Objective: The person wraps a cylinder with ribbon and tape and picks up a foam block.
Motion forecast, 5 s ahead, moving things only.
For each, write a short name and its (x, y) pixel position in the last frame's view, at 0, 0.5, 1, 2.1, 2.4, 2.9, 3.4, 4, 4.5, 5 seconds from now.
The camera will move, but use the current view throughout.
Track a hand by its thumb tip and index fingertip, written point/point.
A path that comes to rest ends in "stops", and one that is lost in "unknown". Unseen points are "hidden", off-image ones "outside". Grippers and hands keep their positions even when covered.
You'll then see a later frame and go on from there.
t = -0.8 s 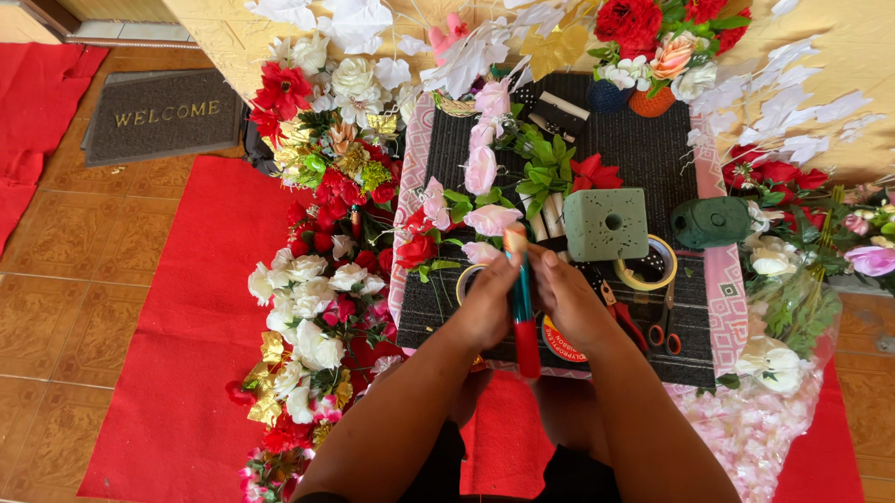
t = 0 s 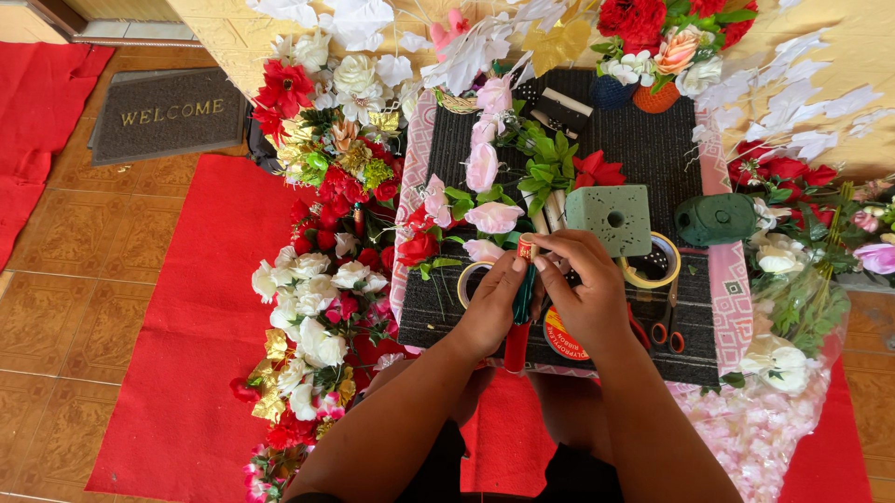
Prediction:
left hand: (520, 260)/(544, 267) (522, 262)/(544, 268) (524, 264)/(542, 267) (508, 258)/(546, 277) (514, 263)/(543, 285) (521, 260)/(542, 271) (528, 264)/(544, 269) (536, 272)/(549, 275) (540, 275)/(558, 285) (534, 271)/(543, 269)
right hand: (540, 255)/(535, 233) (544, 251)/(539, 244) (543, 254)/(545, 244) (548, 260)/(547, 252) (540, 260)/(541, 253) (543, 254)/(541, 242) (550, 255)/(549, 249) (567, 265)/(562, 263) (570, 271)/(567, 266) (549, 263)/(553, 254)

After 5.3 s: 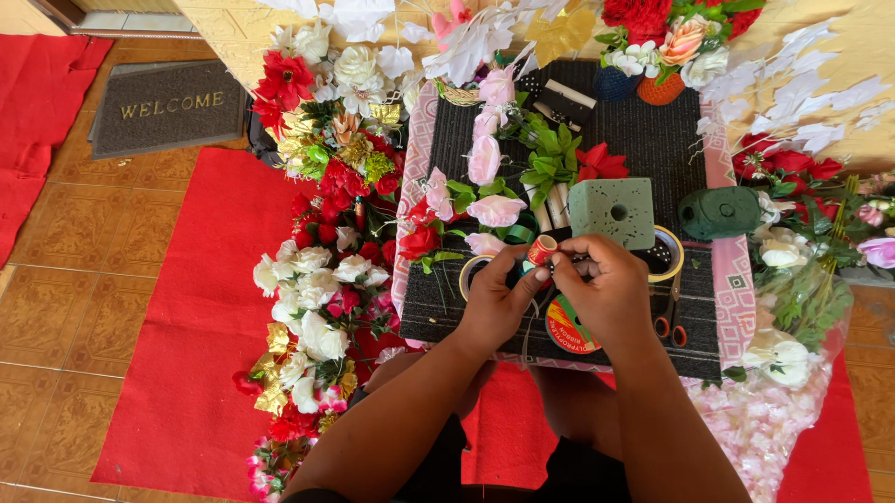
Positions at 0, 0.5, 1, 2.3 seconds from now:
red and teal wrapped cylinder: (524, 286) (529, 286) (526, 307) (519, 317)
left hand: (541, 267)/(541, 251) (548, 271)/(551, 257) (533, 261)/(556, 277) (520, 260)/(552, 286)
right hand: (559, 255)/(563, 248) (572, 260)/(568, 256) (564, 262)/(558, 258) (559, 270)/(562, 270)

